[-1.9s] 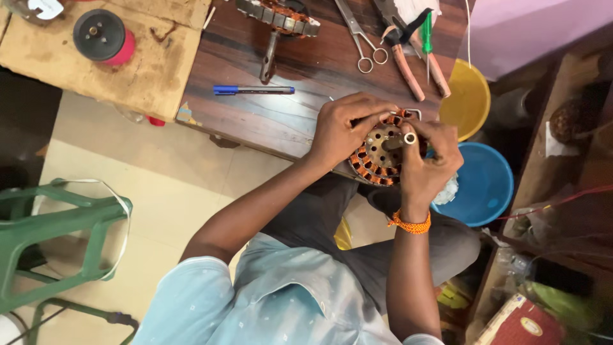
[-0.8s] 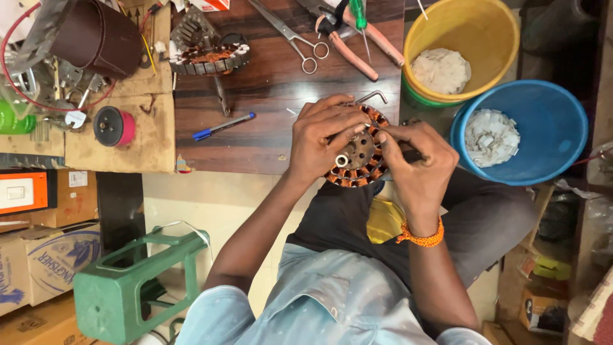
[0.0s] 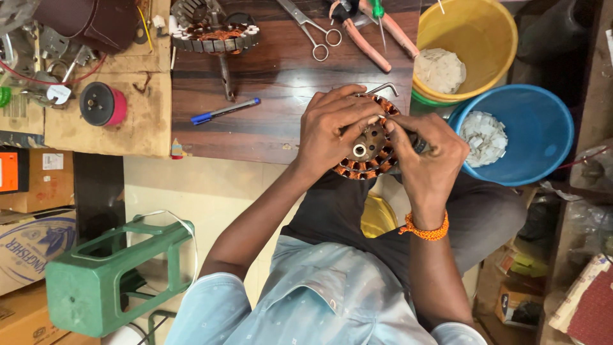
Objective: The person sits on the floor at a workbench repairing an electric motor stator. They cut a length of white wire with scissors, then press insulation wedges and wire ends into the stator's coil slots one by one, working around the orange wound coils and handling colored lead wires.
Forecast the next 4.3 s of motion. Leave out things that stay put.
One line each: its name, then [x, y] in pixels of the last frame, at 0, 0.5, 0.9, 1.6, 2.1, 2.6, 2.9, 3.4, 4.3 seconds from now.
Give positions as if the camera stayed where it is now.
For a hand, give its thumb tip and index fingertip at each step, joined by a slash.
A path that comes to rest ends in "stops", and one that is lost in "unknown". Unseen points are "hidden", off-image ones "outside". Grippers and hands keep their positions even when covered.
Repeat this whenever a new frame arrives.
stator with orange copper coils: [365, 140] [372, 133] [373, 129] [380, 126] stops
short white insulation sleeve pieces: [380, 117] [388, 110] [388, 106] [393, 99] stops
left hand: [372, 118]/[378, 107] [380, 111]/[385, 101] [380, 107]/[385, 96] [387, 103]/[390, 91] [390, 101]/[394, 88] stops
right hand: [391, 124]/[397, 117] [402, 118]/[407, 112] [398, 113]/[405, 105] [411, 122]/[446, 102] [423, 107]/[426, 108] [417, 102]/[420, 102] [417, 102]/[421, 101] [416, 102]/[420, 99] [403, 104]/[415, 93]

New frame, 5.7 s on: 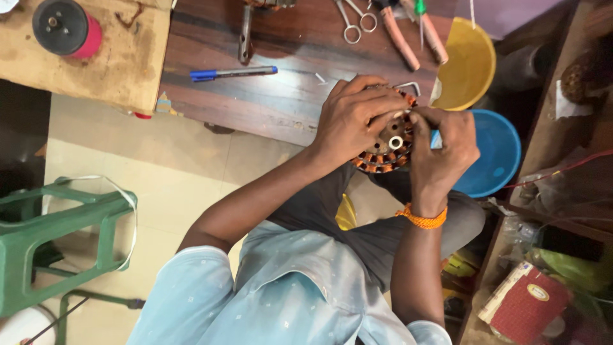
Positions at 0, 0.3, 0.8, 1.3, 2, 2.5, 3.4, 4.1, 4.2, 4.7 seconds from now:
stator with orange copper coils: [386, 132] [387, 131] [388, 129] [388, 128] [399, 125] [384, 127] [384, 131] [379, 130] [380, 130] [386, 132]
short white insulation sleeve pieces: [405, 111] [408, 108] [408, 106] [412, 106] [422, 103] [402, 104] [402, 109] [399, 107] [399, 107] [404, 110]
left hand: [392, 117]/[407, 100] [402, 111]/[408, 98] [402, 110]/[404, 97] [403, 109]/[408, 96] [414, 110]/[416, 97] [395, 110]/[399, 97] [395, 114]/[399, 102] stops
right hand: [416, 115]/[421, 111] [418, 115]/[426, 113] [420, 112]/[425, 109] [426, 112]/[428, 111] [433, 106]/[440, 108] [414, 115]/[419, 105] [412, 111]/[420, 105] [408, 112]/[415, 105] [407, 113]/[412, 106] [415, 117]/[423, 105]

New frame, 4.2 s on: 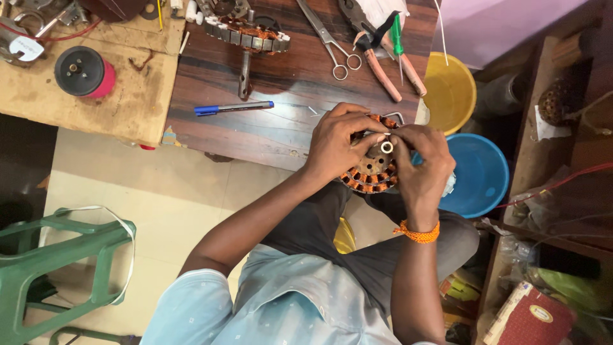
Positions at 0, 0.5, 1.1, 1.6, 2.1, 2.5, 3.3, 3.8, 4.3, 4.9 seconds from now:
short white insulation sleeve pieces: [387, 134] [389, 137] [391, 136] [400, 138] [414, 145] [413, 140] hidden hidden hidden [378, 111]
left hand: [381, 139]/[383, 127] [384, 141]/[388, 132] [386, 143]/[395, 119] [390, 139]/[395, 126] [406, 140]/[418, 136] [406, 133]/[416, 130] [424, 128]/[430, 118] [425, 126]/[428, 116] [428, 122]/[431, 114] [386, 117]/[388, 82]
right hand: [395, 139]/[398, 133] [402, 143]/[408, 132] [409, 136]/[412, 134] [412, 139]/[415, 133] [417, 141]/[420, 130] [411, 142]/[419, 118] [415, 139]/[419, 122] [417, 137]/[422, 126] [421, 139]/[422, 129] [481, 144]/[465, 143]

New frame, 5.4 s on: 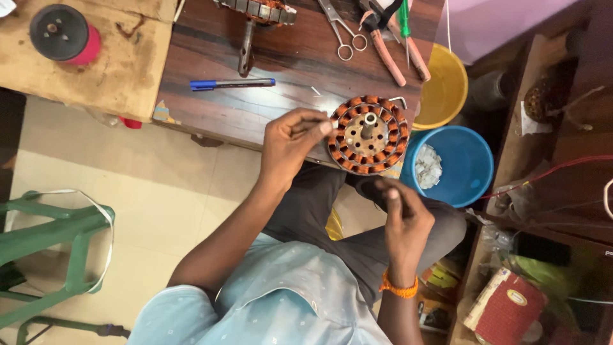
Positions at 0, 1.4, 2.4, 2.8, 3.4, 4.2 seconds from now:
stator with orange copper coils: [368, 135] [368, 135] [368, 135] [361, 139] [353, 148] [347, 158]
L-shaped metal hex key: [395, 99] [395, 99] [427, 128] [381, 97] [313, 51] [313, 51]
short white insulation sleeve pieces: [334, 124] [336, 126] [314, 90] [310, 95] stops
left hand: [325, 128]/[327, 120] [342, 123]/[345, 116] [317, 92]/[313, 82] [354, 132]/[343, 113] [337, 147]/[341, 122] [318, 149]/[335, 127]
right hand: [392, 188]/[388, 181] [460, 175]/[459, 167] [447, 128]/[459, 122] [435, 115]/[422, 101] [372, 155]/[390, 128] [360, 164]/[370, 143]

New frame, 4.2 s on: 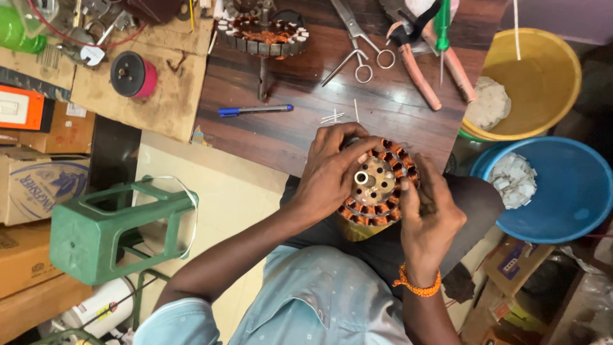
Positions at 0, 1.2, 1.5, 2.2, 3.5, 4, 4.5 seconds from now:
stator with orange copper coils: [375, 182] [384, 172] [384, 165] [396, 133] [406, 125] [399, 124] [373, 148]
left hand: [359, 162]/[378, 139] [372, 153]/[389, 126] [382, 144]/[372, 87] [352, 132]/[339, 86] [352, 143]/[354, 132] [406, 171]/[434, 163] [376, 156]/[373, 147]
right hand: [407, 181]/[421, 158] [428, 163]/[447, 148] [435, 146]/[455, 125] [452, 97]/[458, 88] [507, 231]/[501, 227] [476, 200]/[473, 197] [398, 172]/[398, 163]

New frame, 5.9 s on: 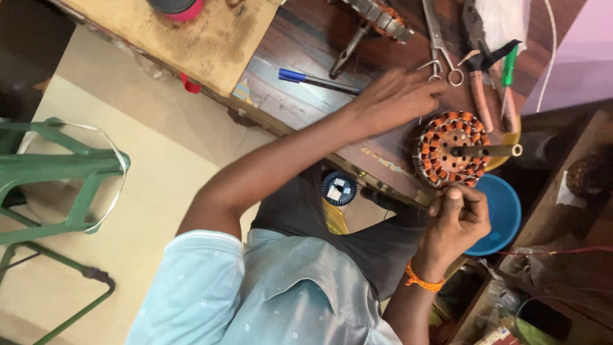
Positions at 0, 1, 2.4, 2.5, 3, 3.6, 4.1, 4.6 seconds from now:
left hand: [423, 104]/[430, 98] [398, 170]/[402, 161] [396, 170]/[405, 161] [396, 170]/[405, 161] [398, 170]/[406, 162] [398, 170]/[406, 162] [404, 172]/[408, 164] [404, 175]/[412, 167]
right hand: [457, 187]/[453, 190] [422, 178]/[428, 180] [421, 187]/[427, 180] [422, 188]/[427, 180] [423, 188]/[426, 181] [421, 184]/[427, 177] stops

